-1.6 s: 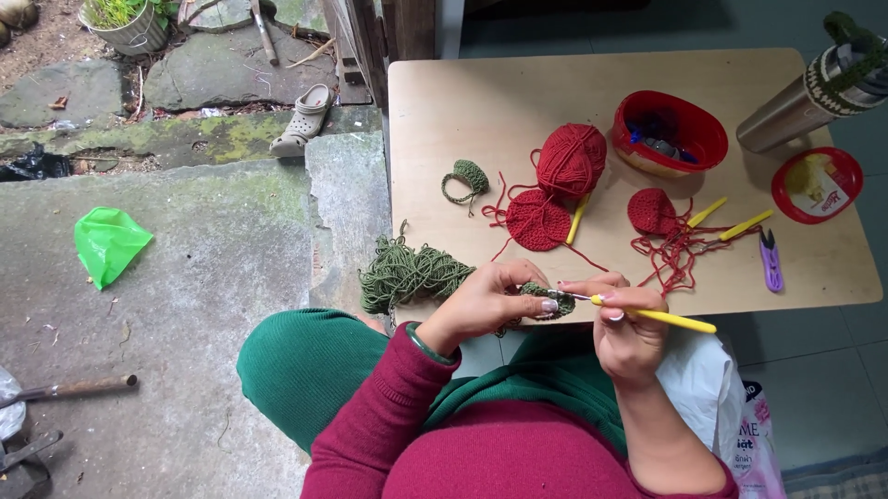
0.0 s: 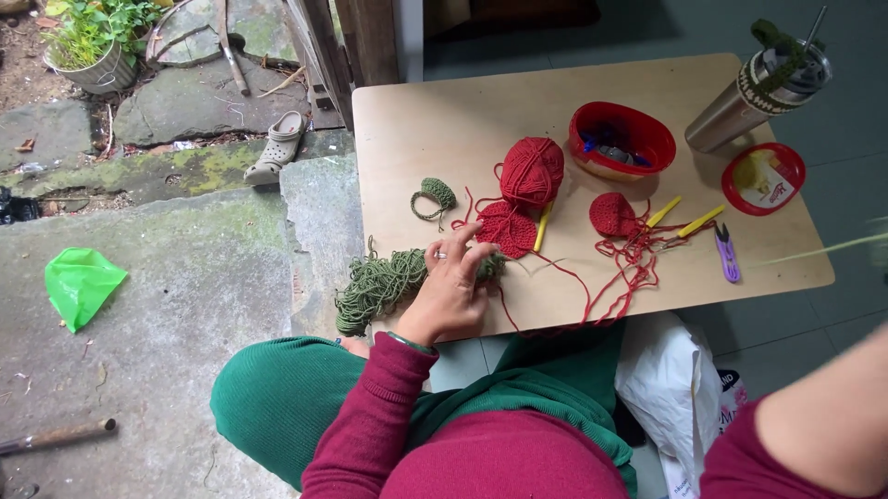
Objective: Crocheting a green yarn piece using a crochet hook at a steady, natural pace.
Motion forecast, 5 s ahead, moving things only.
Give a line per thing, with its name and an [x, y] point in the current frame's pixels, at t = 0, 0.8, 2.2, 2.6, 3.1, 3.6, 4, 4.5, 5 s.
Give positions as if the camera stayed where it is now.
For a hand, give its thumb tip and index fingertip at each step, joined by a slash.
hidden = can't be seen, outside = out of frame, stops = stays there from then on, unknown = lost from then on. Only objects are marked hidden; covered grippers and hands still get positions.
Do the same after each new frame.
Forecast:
yellow-handled crochet hook: hidden [553, 263] [580, 324] [597, 319] [579, 302] [600, 344] [603, 351] [600, 350] [589, 354]
small green crochet piece: hidden [500, 319] [502, 316] [500, 333] [513, 322] [505, 340] stops
left hand: [490, 294]/[496, 251] [472, 315]/[490, 325] [497, 313]/[483, 247] [496, 324]/[501, 263] [513, 322]/[499, 252] [511, 334]/[505, 258] [505, 320]/[501, 263] [508, 322]/[513, 306] [507, 321]/[511, 306]

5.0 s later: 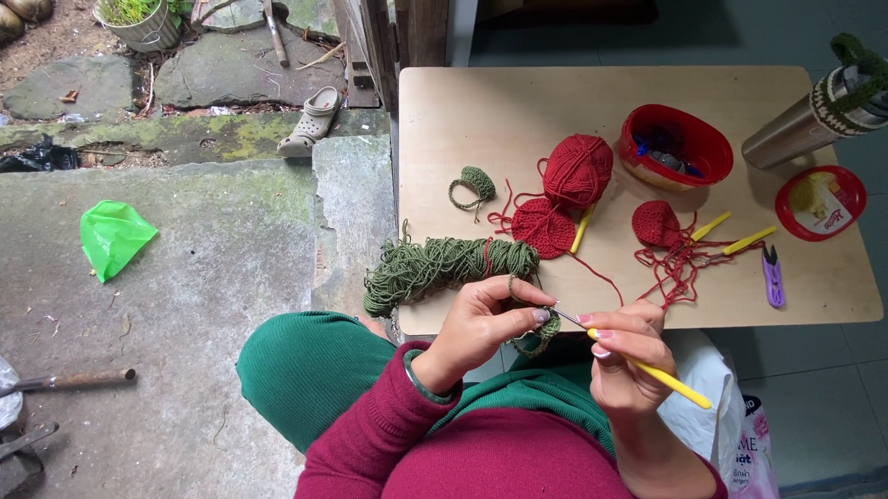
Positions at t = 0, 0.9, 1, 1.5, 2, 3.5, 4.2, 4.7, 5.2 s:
yellow-handled crochet hook: [631, 358] [630, 352] [627, 354] [604, 348] [638, 333] [620, 305] [628, 334] [609, 363] [594, 379]
small green crochet piece: [542, 328] [544, 329] [545, 329] [542, 320] [543, 337] [553, 318] [547, 312] [548, 302] [553, 335]
left hand: [544, 315]/[549, 301] [545, 316]/[551, 302] [546, 317]/[552, 302] [552, 320]/[545, 269] [547, 332]/[562, 270] [542, 306]/[550, 273] [534, 302]/[548, 286] [537, 301]/[547, 281] [554, 324]/[569, 283]
right hand: [602, 342]/[602, 343] [604, 336]/[605, 343] [599, 336]/[600, 343] [579, 330]/[578, 330] [613, 335]/[612, 331] [608, 306]/[597, 307] [588, 325]/[582, 323] [569, 335]/[573, 333] [573, 348]/[563, 355]

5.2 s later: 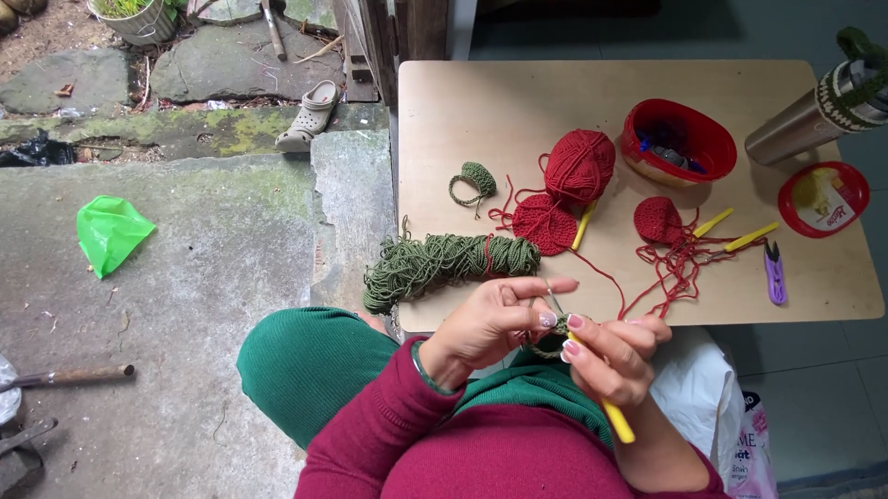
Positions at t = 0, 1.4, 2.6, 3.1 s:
yellow-handled crochet hook: [595, 378] [604, 379] [619, 330] [625, 368]
left hand: [555, 322]/[570, 281] [566, 337]/[575, 286] [556, 329]/[569, 278] [562, 334]/[575, 291]
right hand: [574, 347]/[564, 354] [580, 346]/[581, 355] [593, 326]/[594, 320] [597, 352]/[597, 358]

